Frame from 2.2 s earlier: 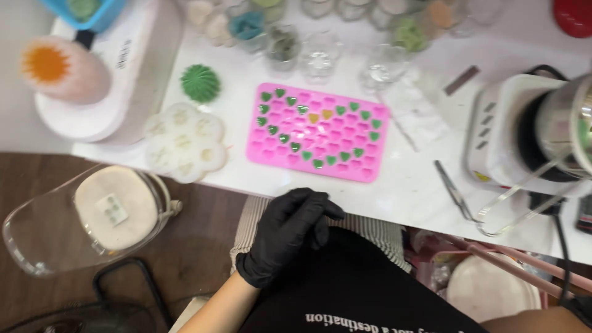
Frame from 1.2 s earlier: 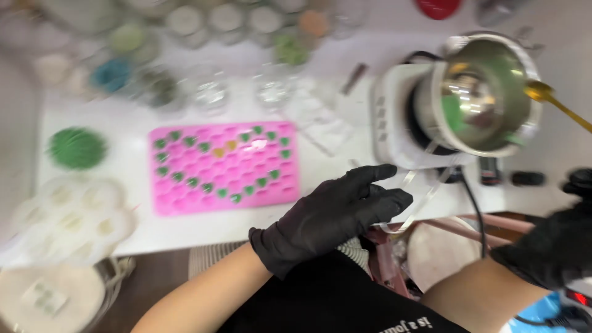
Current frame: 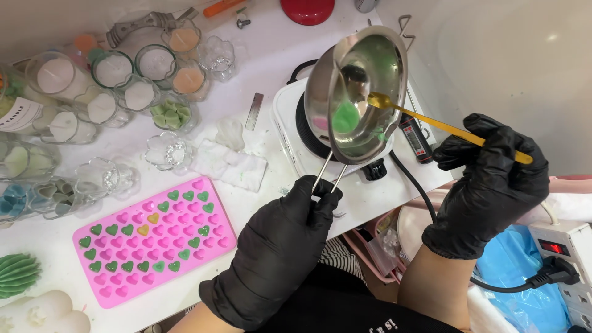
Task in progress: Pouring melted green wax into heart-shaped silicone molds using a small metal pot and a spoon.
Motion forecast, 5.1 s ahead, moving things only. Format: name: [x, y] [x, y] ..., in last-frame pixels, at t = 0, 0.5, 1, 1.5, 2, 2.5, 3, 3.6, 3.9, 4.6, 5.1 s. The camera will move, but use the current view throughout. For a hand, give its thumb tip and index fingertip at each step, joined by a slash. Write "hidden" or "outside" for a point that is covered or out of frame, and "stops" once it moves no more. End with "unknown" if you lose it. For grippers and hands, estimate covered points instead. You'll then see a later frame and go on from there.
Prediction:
small steel melting pot: [358, 94] [359, 92] [340, 86] [336, 87] [336, 87] [337, 88] [341, 87] [350, 93] [350, 92] [353, 95] [355, 95]
long gold spoon: [446, 128] [451, 133] [463, 142] [482, 148] [479, 145] [476, 146] [460, 137] [462, 118] [451, 127] [450, 128] [473, 143]
left hand: [330, 207]/[326, 189] [334, 200]/[326, 187] [330, 191]/[335, 188] [328, 188]/[337, 188] [328, 190]/[335, 189] [330, 190]/[340, 190] [332, 192]/[340, 189] [337, 199]/[336, 189] stops
right hand: [504, 134]/[489, 136] [499, 140]/[490, 138] [520, 152]/[502, 149] [551, 153]/[515, 160] [539, 152]/[514, 160] [533, 152]/[513, 157] [518, 144]/[504, 147] [504, 125]/[497, 124] [491, 133]/[486, 133] [484, 128]/[482, 129] [509, 140]/[507, 145]

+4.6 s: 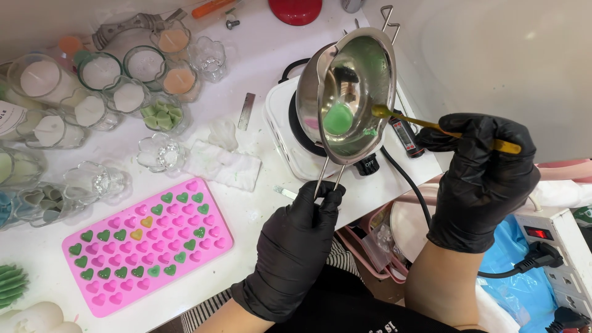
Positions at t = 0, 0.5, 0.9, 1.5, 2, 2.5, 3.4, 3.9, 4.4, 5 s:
small steel melting pot: [348, 95] [350, 96] [350, 95] [352, 98] [346, 105] [349, 106] [350, 107] [352, 112] [351, 110] [347, 108]
long gold spoon: [444, 130] [466, 143] [450, 140] [435, 127] [432, 134] [412, 165] [384, 179] [423, 167] [399, 173] [389, 163]
right hand: [477, 129]/[475, 130] [501, 141]/[499, 145] [485, 123]/[487, 130] [466, 107]/[465, 115] [465, 129]/[463, 127] [433, 166]/[439, 166] [416, 179]/[416, 202] [455, 167]/[449, 173] [430, 171]/[430, 196] [429, 156]/[421, 185]

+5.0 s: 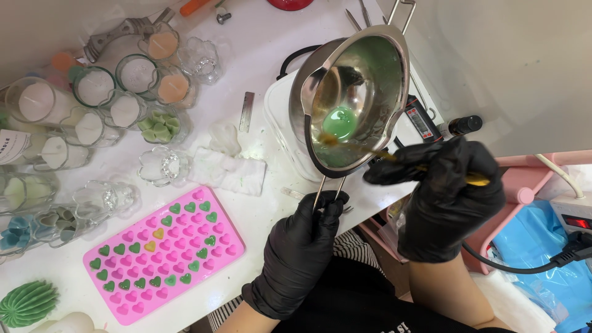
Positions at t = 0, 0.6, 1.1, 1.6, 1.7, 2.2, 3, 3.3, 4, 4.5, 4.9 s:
small steel melting pot: [351, 100] [353, 100] [352, 107] [361, 101] [361, 104] [362, 104] [358, 102] [357, 103] [356, 107] [357, 108] [333, 132]
long gold spoon: [400, 160] [392, 185] [393, 191] [407, 206] [403, 212] [409, 191] [412, 162] [391, 181] [410, 174] [412, 167] [393, 163]
left hand: [335, 211]/[336, 195] [338, 209]/[341, 197] [339, 209]/[343, 199] [343, 208]/[346, 196] [343, 208]/[345, 198] [343, 208]/[343, 198] [342, 206]/[345, 197] [342, 207]/[344, 198] [338, 213]/[339, 199] [338, 216]/[341, 203] [323, 242]/[316, 233]
right hand: [445, 152]/[438, 183] [413, 198]/[421, 216] [413, 196]/[420, 215] [474, 232]/[456, 230] [485, 249]/[466, 246] [477, 233]/[455, 232] [475, 149]/[424, 156] [418, 188]/[403, 193] [432, 171]/[422, 172] [439, 156]/[420, 161] [440, 159]/[418, 165]

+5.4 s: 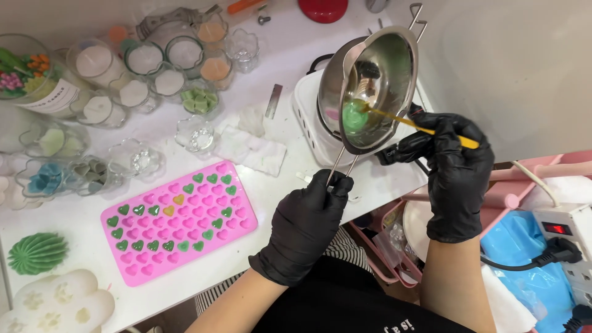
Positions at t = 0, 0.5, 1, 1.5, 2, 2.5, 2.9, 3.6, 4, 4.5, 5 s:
small steel melting pot: [369, 90] [374, 94] [313, 128] [228, 179] [107, 196] [102, 186] [100, 188] [93, 192] [84, 201] [95, 196] [83, 201]
long gold spoon: [416, 125] [421, 131] [376, 144] [292, 182] [202, 162] [204, 150] [219, 158] [232, 123] [226, 108] [215, 124] [225, 102]
left hand: [347, 188]/[336, 184] [348, 194]/[337, 189] [302, 234]/[292, 228] [241, 295]/[239, 274] [167, 302]/[151, 298] [157, 289]/[146, 281] [151, 286]/[144, 276] [146, 287]/[142, 280] [136, 298]/[125, 294] [140, 291]/[127, 290] [134, 297]/[122, 295]
right hand: [445, 130]/[426, 124] [453, 136]/[428, 130] [416, 141]/[387, 144] [323, 172]/[308, 170] [230, 153]/[220, 148] [237, 133]/[226, 133] [254, 153]/[245, 146] [287, 119]/[276, 123] [278, 112]/[258, 102] [270, 125]/[262, 117] [302, 95]/[293, 93]

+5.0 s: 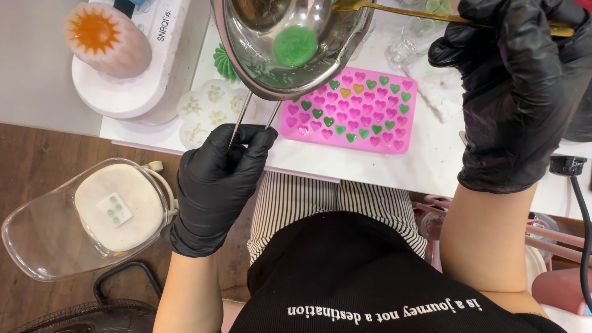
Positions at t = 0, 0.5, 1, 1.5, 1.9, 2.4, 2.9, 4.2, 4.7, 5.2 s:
small steel melting pot: [292, 30] [296, 29] [335, 28] [366, 8] [374, 10] [374, 44] [379, 54] [377, 61] [369, 55] [345, 45]
long gold spoon: [449, 18] [465, 21] [494, 47] [490, 49] [497, 59] [492, 88] [443, 96] [424, 111] [439, 119] [451, 129]
left hand: [267, 141]/[259, 133] [268, 143]/[259, 131] [289, 149]/[282, 139] [312, 130]/[305, 118] [317, 130]/[309, 120] [315, 148]/[311, 136] [321, 161]/[315, 147] [325, 159]/[316, 149] [322, 154]/[314, 147] [305, 151]/[298, 142]
right hand: [552, 44]/[537, 39] [542, 68]/[520, 67] [577, 70]/[541, 70] outside/[552, 63] [574, 82]/[564, 78] [542, 106]/[554, 98] [484, 113]/[479, 103] [475, 111]/[451, 106] [489, 124]/[466, 117] [497, 134]/[475, 128]

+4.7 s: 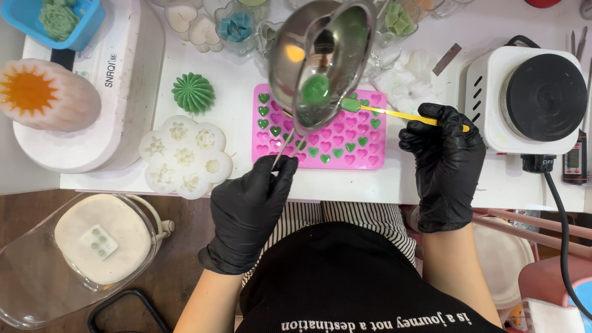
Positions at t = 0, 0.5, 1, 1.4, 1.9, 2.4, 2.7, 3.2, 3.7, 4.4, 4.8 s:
small steel melting pot: [323, 63] [297, 55] [296, 55] [297, 60] [321, 73] [333, 77] [312, 72] [303, 66] [300, 67] [329, 77] [321, 81]
long gold spoon: [404, 116] [417, 124] [426, 127] [414, 128] [403, 106] [378, 115] [403, 116] [413, 121] [411, 123] [383, 109] [377, 115]
left hand: [290, 167]/[280, 160] [272, 166]/[263, 158] [272, 168]/[263, 158] [273, 170]/[263, 163] [287, 179]/[279, 169] [295, 180]/[286, 169] [284, 178]/[275, 169] [277, 176]/[267, 169] [275, 176]/[265, 170] [290, 181]/[280, 170] [288, 181]/[277, 173]
right hand: [451, 117]/[430, 111] [461, 125]/[440, 120] [466, 136]/[464, 122] [446, 134]/[440, 129] [451, 112]/[434, 106] [423, 112]/[401, 108] [449, 115]/[428, 111] [457, 123]/[442, 117] [445, 128]/[437, 122] [424, 113]/[415, 103] [423, 114]/[402, 109]

